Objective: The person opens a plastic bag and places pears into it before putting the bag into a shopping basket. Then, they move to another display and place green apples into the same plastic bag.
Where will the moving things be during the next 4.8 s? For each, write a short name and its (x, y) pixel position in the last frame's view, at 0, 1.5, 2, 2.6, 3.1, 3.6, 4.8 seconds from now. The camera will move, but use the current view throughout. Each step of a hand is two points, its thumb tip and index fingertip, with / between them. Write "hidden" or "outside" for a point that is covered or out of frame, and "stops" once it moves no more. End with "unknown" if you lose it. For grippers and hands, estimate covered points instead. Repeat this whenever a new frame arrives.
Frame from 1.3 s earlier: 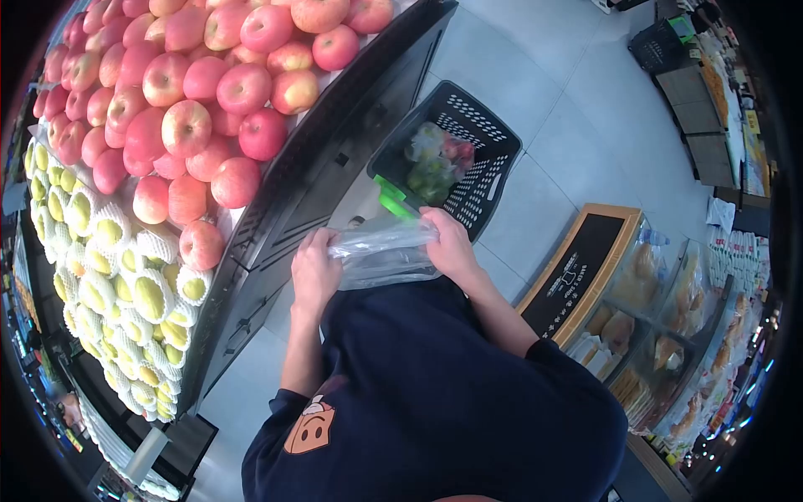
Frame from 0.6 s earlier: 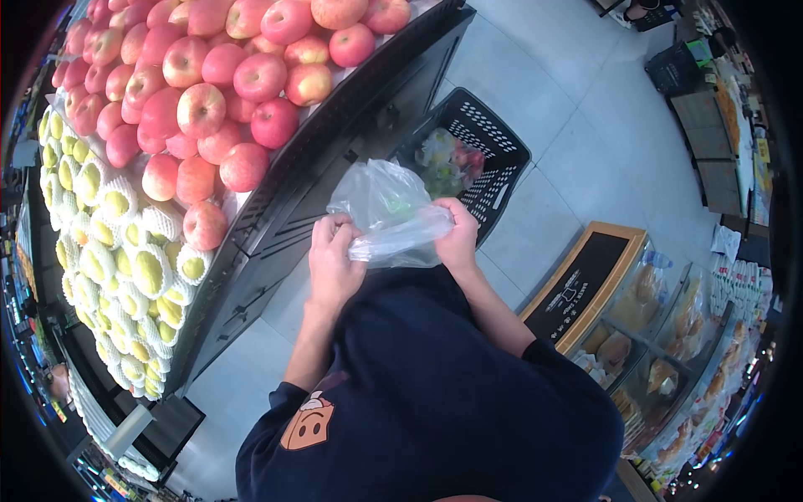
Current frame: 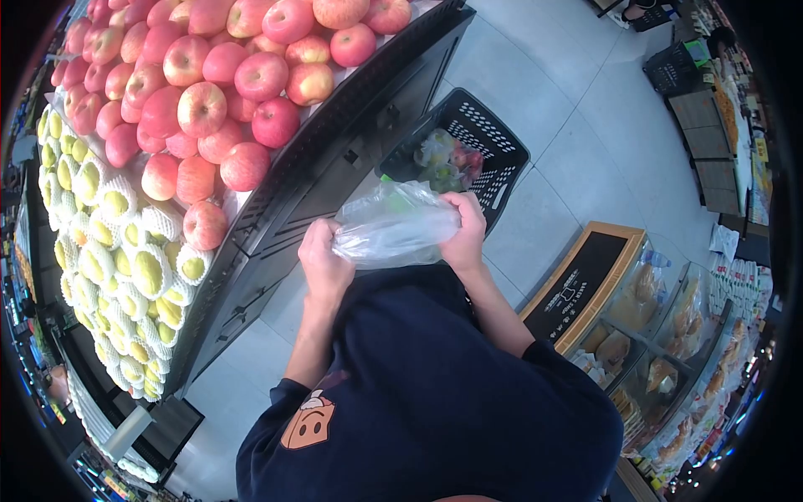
clear plastic bag: (395, 227) (385, 256) (346, 269) (213, 320) (180, 334) (172, 331) (128, 289)
yellow-green pear in foam net: (149, 271) (149, 271) (149, 271) (149, 271) (149, 271) (150, 273) (147, 291)
left hand: (348, 230)/(341, 230) (336, 287)/(347, 247) (319, 316)/(297, 283) (205, 357)/(188, 333) (181, 362)/(164, 334) (174, 360)/(158, 332) (145, 336)/(111, 302)
right hand: (435, 211)/(444, 203) (431, 221)/(425, 208) (388, 233)/(370, 201) (231, 279)/(214, 255) (151, 285)/(131, 251) (158, 290)/(127, 271) (148, 319)/(130, 272)

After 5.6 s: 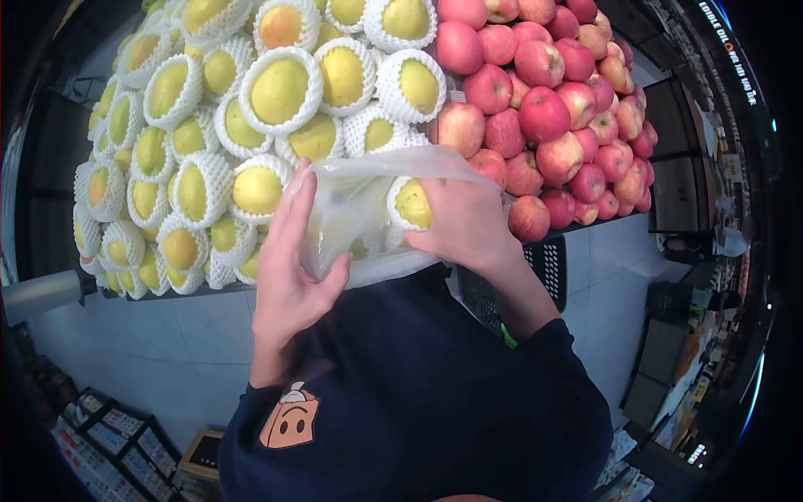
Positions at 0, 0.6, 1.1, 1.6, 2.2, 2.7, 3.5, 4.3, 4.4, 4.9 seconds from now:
clear plastic bag: (383, 216) (392, 214) (372, 228) (362, 231) (414, 197) (381, 216) (371, 218) (371, 212) (366, 211) (365, 206)
yellow-green pear in foam net: (414, 206) (426, 205) (419, 209) (427, 205) (437, 200) (416, 204) (429, 199) (421, 203) stops
large green pear in foam net: (280, 90) (280, 90) (270, 100) (432, 177) (387, 240) (480, 229) (356, 230) (337, 222) (333, 222) (324, 212)
yellow pear in foam net: (403, 18) (403, 18) (403, 18) (403, 18) (403, 18) (403, 18) (403, 18) (403, 18) (401, 18) (435, 2)
left hand: (335, 261)/(310, 169) (344, 263)/(329, 192) (342, 266)/(322, 209) (350, 274)/(309, 213) (381, 294)/(335, 219) (345, 277)/(325, 211) (319, 279)/(273, 178) (318, 255)/(291, 190) (325, 260)/(292, 192) (308, 257)/(288, 192)
right hand: (415, 227)/(420, 168) (434, 115)/(441, 68) (295, 123)/(240, 82) (512, 166)/(406, 119) (442, 265)/(383, 185) (524, 276)/(485, 174) (366, 269)/(347, 220) (408, 44)/outside (380, 40)/outside (399, 28)/outside

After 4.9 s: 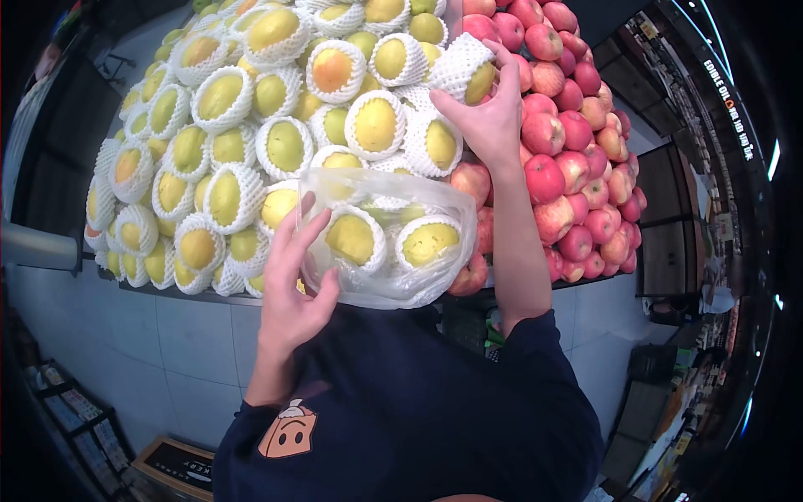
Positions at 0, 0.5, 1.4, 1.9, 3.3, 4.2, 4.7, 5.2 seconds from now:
clear plastic bag: (389, 238) (388, 237) (406, 253) (411, 260) (400, 250) (399, 247) (400, 249) (403, 229)
yellow-green pear in foam net: (429, 243) (437, 246) hidden hidden (434, 240) (439, 241) (445, 241) hidden
large green pear in foam net: (353, 238) (363, 237) (388, 278) (391, 287) (388, 276) (397, 278) (406, 277) hidden
yellow pear in foam net: (465, 73) (512, 211) (415, 233) (394, 242) (376, 228) (378, 229) (383, 229) (365, 223)
green pear in foam net: (435, 143) (435, 143) (435, 143) (435, 143) (435, 143) (498, 164) (531, 203) (402, 259)
left hand: (330, 275)/(326, 215) (317, 257)/(317, 204) (331, 323)/(356, 227) (360, 326)/(352, 210) (318, 314)/(303, 212) (339, 297)/(310, 220) (340, 294)/(316, 206) (329, 311)/(325, 205)
right hand: (437, 94)/(483, 46) (560, 222)/(520, 177) (405, 261)/(408, 198) (405, 268)/(395, 211) (484, 272)/(482, 227) (528, 183)/(509, 147) (586, 225)/(545, 177) (412, 301)/(393, 226)

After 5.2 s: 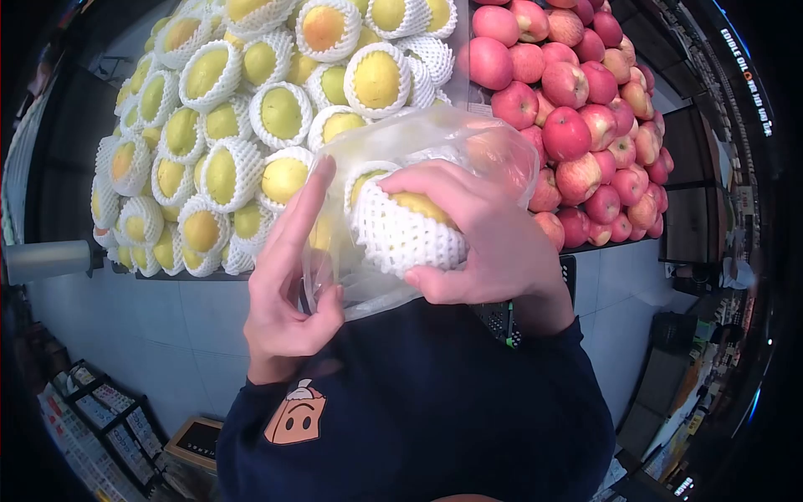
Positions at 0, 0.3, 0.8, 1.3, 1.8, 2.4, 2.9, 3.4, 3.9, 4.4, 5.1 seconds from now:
clear plastic bag: (408, 195) (386, 201) (361, 205) (376, 228) (376, 244) (384, 242) (428, 219) (433, 215) (412, 213) (391, 173) (419, 210)
yellow-green pear in foam net: hidden hidden hidden (430, 211) (424, 226) (431, 223) (487, 207) (493, 200) hidden hidden hidden
large green pear in foam net: hidden hidden hidden (386, 262) (388, 272) (390, 284) hidden hidden hidden hidden hidden
yellow pear in foam net: (366, 188) (381, 179) (375, 175) (366, 200) (357, 216) (366, 212) (420, 193) (432, 185) hidden hidden hidden
green pear in foam net: (409, 228) (351, 237) (345, 227) (322, 239) (325, 254) (337, 248) (383, 231) (397, 226) (395, 221) (366, 175) (370, 199)
orange-blushed pear in foam net: (378, 79) (378, 79) (378, 79) (378, 79) (373, 81) (542, 158) (550, 211) (572, 243) (439, 196) (490, 187) (432, 231)
left hand: (329, 292)/(313, 174) (313, 294)/(282, 171) (288, 282)/(265, 166) (285, 277)/(279, 190) (301, 290)/(297, 214) (306, 306)/(293, 218) (375, 285)/(306, 191) (403, 284)/(297, 192) (355, 307)/(291, 156) (286, 252)/(283, 74) (320, 286)/(303, 134)
right hand: (423, 277)/(396, 191) (372, 278)/(333, 222) (374, 266)/(335, 202) (405, 94)/(407, 45) (373, 109)/(362, 45) (592, 175)/(551, 129) (612, 213)/(548, 169) (635, 256)/(543, 199) (447, 245)/(415, 153) (479, 211)/(486, 152) (434, 251)/(429, 176)

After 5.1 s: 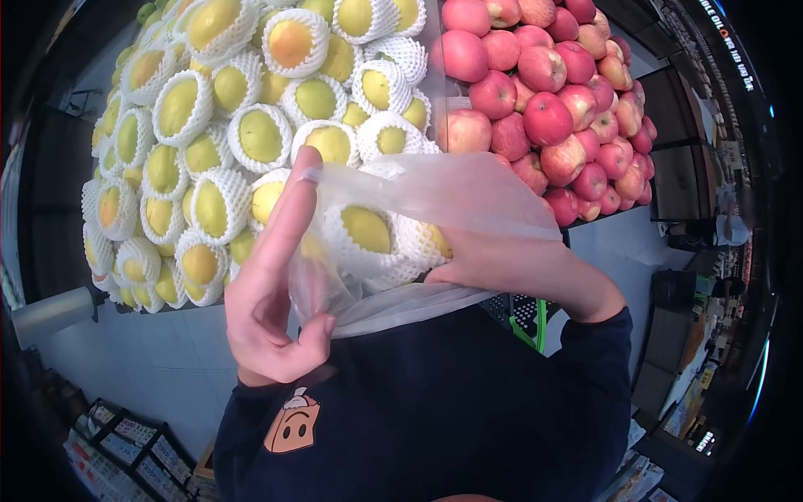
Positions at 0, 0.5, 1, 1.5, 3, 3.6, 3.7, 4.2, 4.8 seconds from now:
clear plastic bag: (414, 238) (413, 237) (396, 250) (400, 246) (359, 221) (374, 238) (392, 241) (358, 255) (362, 252)
green pear in foam net: (365, 232) (389, 227) (410, 222) (415, 238) (340, 246) (338, 249) (336, 254) (318, 262) (325, 270)
orange-blushed pear in foam net: (427, 241) (446, 218) hidden hidden (415, 216) (412, 237) (424, 231) (413, 245) (386, 265)
left hand: (332, 322)/(289, 176) (337, 318)/(311, 219) (395, 295)/(338, 194) (396, 297)/(350, 231) (285, 305)/(305, 289) (271, 329)/(304, 336) (283, 328)/(318, 322) (192, 210)/(165, 181) (246, 38)/(188, 2)
right hand: (430, 260)/(417, 191) (358, 257)/(324, 228) (429, 260)/(394, 178) (457, 285)/(404, 176) (367, 290)/(335, 250) (428, 271)/(383, 199) (455, 245)/(415, 167) (419, 262)/(389, 205) (402, 296)/(378, 253)

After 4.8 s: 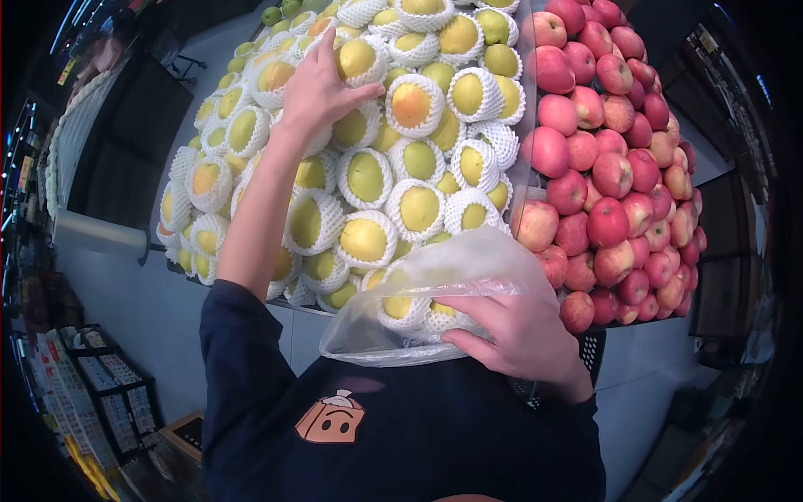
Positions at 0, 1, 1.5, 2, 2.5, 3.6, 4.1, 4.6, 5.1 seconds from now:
clear plastic bag: (433, 299) (483, 265) (473, 290) (442, 281) (463, 287) (478, 272) (515, 296) (615, 353) (616, 441)
orange-blushed pear in foam net: (449, 314) (495, 293) (501, 295) (493, 290) (500, 294) hidden (464, 318) hidden hidden
large yellow pear in foam net: (358, 60) (425, 328) (445, 276) (437, 264) (445, 273) (469, 248) (513, 259) (603, 338) (615, 429)
left hand: (375, 89)/(330, 35) (379, 354)/(446, 250) (445, 311)/(453, 226) (380, 322)/(403, 258) (359, 320)/(358, 303) (476, 352)/(494, 354) (400, 299)/(396, 271) (452, 333)/(454, 314) (509, 365)/(517, 363)
right hand: (452, 342)/(446, 303) (511, 282)/(495, 238) (519, 292)/(501, 241) (519, 296)/(505, 240) (564, 340)/(588, 292) (463, 318)/(462, 293) (635, 294)/(592, 296) (705, 388)/(670, 405) outside/(604, 499)

